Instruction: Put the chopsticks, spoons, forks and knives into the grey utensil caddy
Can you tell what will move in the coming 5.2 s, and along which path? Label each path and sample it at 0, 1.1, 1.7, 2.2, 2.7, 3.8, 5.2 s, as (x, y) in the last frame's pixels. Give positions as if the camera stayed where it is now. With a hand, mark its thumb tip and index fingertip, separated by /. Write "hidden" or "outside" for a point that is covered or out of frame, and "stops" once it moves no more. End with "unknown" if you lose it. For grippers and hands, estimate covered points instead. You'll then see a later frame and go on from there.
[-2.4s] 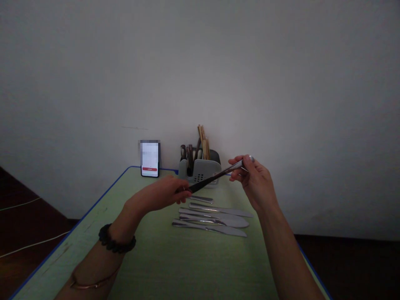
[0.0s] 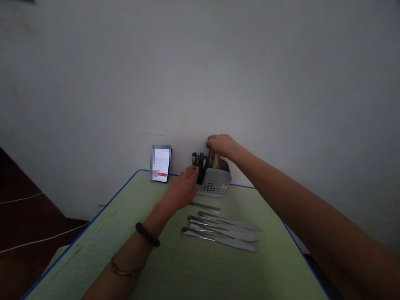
steel fork: (204, 206) (206, 208) (202, 206) (204, 209) (238, 183) (230, 183) (233, 198)
left hand: (196, 185)/(199, 168) (195, 220)/(199, 208) (187, 215)/(191, 205) (189, 206)/(189, 205) (200, 203)/(198, 204) (207, 194)/(199, 206) (206, 244)/(217, 225)
right hand: (210, 146)/(209, 148) (228, 227)/(223, 211) (219, 216)/(220, 210) (220, 212)/(220, 213) (260, 172)/(255, 175) (247, 172)/(246, 178) (240, 183)/(236, 185)

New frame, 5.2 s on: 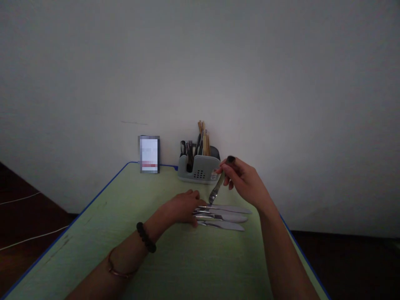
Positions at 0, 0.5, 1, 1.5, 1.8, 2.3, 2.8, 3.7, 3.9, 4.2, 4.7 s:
steel fork: (220, 182) (222, 181) (221, 181) (232, 170) (230, 171) (229, 158) (203, 138) (190, 141) (188, 144) (186, 142) (190, 143)
slim pointed steel knife: (224, 208) (211, 212) (205, 206) stops
steel table knife: (217, 212) (209, 215) (206, 213) stops
wide-bladed steel knife: (217, 217) (206, 218) (203, 223) stops
steel dinner knife: (211, 223) (199, 219) (188, 231) stops
left hand: (196, 227)/(207, 209) (178, 220)/(186, 208) (184, 217)/(188, 205) (204, 187)/(205, 192) (203, 191)/(195, 196) (191, 172)/(191, 174) (181, 163)/(183, 159) (182, 170)/(185, 153) stops
right hand: (223, 165)/(221, 168) (225, 165)/(223, 169) (226, 163)/(224, 166) (272, 143)/(257, 159) (260, 145)/(245, 154) (253, 138)/(247, 146) (208, 110)/(211, 120) (185, 128)/(187, 127) (183, 132)/(185, 130) (183, 135)/(184, 130) (187, 133)/(187, 130)

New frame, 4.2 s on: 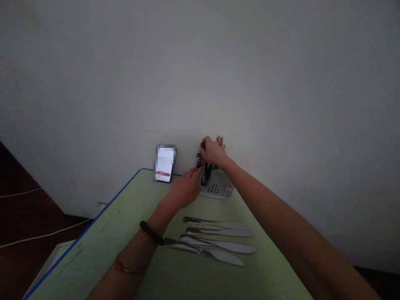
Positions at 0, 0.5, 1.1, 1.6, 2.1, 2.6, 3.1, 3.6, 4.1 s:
steel fork: (204, 156) (208, 157) (218, 157) (220, 159) (216, 157) (204, 153) (195, 155) stops
left hand: (200, 185)/(202, 167) (200, 186)/(202, 167) (200, 186)/(202, 167) (200, 187)/(202, 167) (200, 187)/(202, 168) (200, 187)/(202, 168) (199, 188)/(201, 168) (202, 194)/(204, 178) (193, 233)/(199, 221)
right hand: (202, 149)/(203, 144) (207, 148)/(206, 144) (220, 150)/(218, 148) (221, 156)/(220, 155) (217, 152)/(214, 149) (206, 147)/(200, 141) (201, 154)/(192, 141) (233, 178)/(226, 170) (229, 243)/(222, 225)

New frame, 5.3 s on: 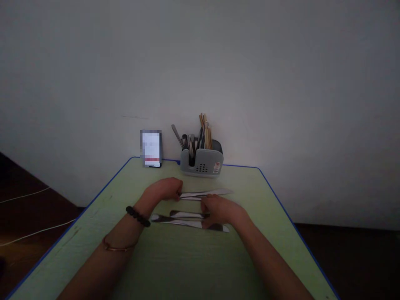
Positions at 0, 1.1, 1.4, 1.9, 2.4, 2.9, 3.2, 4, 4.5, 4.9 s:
slim pointed steel knife: (203, 193) (210, 201) stops
steel table knife: (199, 198) (236, 156) (231, 156) (230, 161) (230, 152) (224, 157) (219, 163) (216, 167) stops
left hand: (175, 199)/(178, 194) (194, 161)/(197, 164) (197, 168)/(197, 172) (196, 172)/(189, 176) (189, 159)/(188, 159) (192, 162)/(184, 168) (200, 172)/(194, 177) (200, 179)/(198, 185) (198, 181)/(199, 187) (195, 182)/(200, 187)
right hand: (206, 230)/(204, 214) (235, 152)/(230, 154) (246, 148)/(241, 153) (254, 145)/(236, 157) (260, 142)/(251, 146) (251, 146)/(239, 152) (230, 156)/(219, 159) (225, 160)/(215, 164) stops

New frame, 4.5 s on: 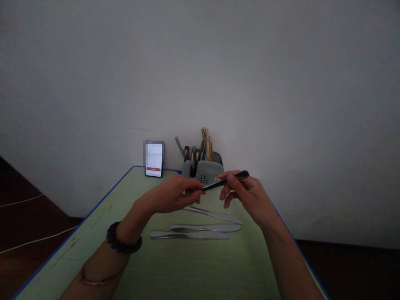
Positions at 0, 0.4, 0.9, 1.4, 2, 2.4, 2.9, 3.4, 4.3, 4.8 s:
steel table knife: (218, 183) (218, 184) (224, 176) (226, 176) (208, 132) (195, 143) (196, 148) (197, 149) (202, 140) (199, 155)
left hand: (200, 194)/(201, 200) (198, 195)/(202, 200) (188, 187)/(189, 195) (188, 187)/(184, 193) (185, 172)/(187, 159) stops
right hand: (227, 175)/(218, 179) (227, 175)/(219, 179) (245, 166)/(235, 169) (251, 161)/(242, 167) (209, 118)/(211, 124) (190, 136)/(193, 138) (192, 140)/(194, 139) (194, 139)/(195, 139) (200, 130)/(204, 131) (201, 147)/(202, 149)

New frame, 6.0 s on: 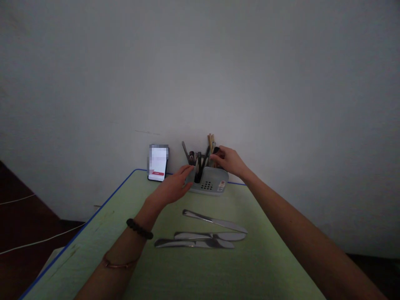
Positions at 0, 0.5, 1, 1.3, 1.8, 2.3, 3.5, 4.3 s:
wide-bladed steel knife: (210, 236) (210, 236) (210, 236) (206, 232) (225, 241) stops
steel dinner knife: (194, 243) (194, 243) (196, 241) (195, 234) (223, 200) (231, 183) (241, 191) (235, 194)
left hand: (192, 182)/(196, 167) (199, 202)/(197, 195) (187, 246)/(190, 232) (192, 234)/(191, 226) (210, 199)/(207, 200) (216, 181)/(210, 175) (221, 197)/(206, 211) (217, 194)/(196, 204)
right hand: (211, 156)/(216, 157) (223, 195)/(224, 194) (209, 249)/(207, 233) (212, 234)/(210, 231) (238, 204)/(239, 212) (236, 192)/(231, 196) (249, 181)/(239, 182) (243, 186)/(234, 192)

